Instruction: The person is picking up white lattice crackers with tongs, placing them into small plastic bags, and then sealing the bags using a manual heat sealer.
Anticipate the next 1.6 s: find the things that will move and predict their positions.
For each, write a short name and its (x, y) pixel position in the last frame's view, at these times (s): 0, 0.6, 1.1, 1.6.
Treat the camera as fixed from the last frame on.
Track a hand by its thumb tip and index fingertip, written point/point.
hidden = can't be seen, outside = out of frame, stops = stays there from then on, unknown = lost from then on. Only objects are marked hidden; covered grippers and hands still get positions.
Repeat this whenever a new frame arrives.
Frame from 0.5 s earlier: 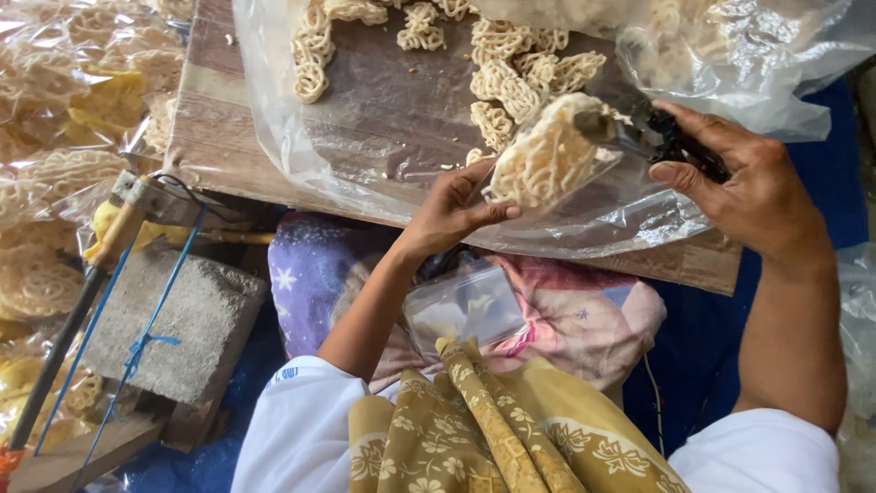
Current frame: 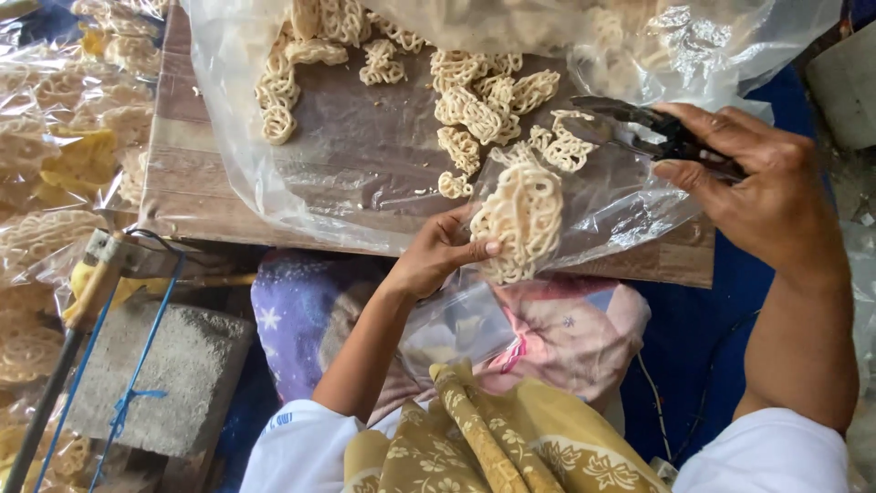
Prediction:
black metal tongs: (657, 134) (618, 173) (590, 172) (554, 177)
small clear plastic bag of lattice crackers: (520, 219) (504, 225) (486, 237) (471, 233)
left hand: (495, 250)/(505, 210) (490, 236)/(498, 194) (482, 209)/(465, 161) (469, 215)/(458, 180)
right hand: (648, 181)/(650, 115) (633, 198)/(618, 146) (575, 193)/(587, 141) (512, 175)/(477, 184)

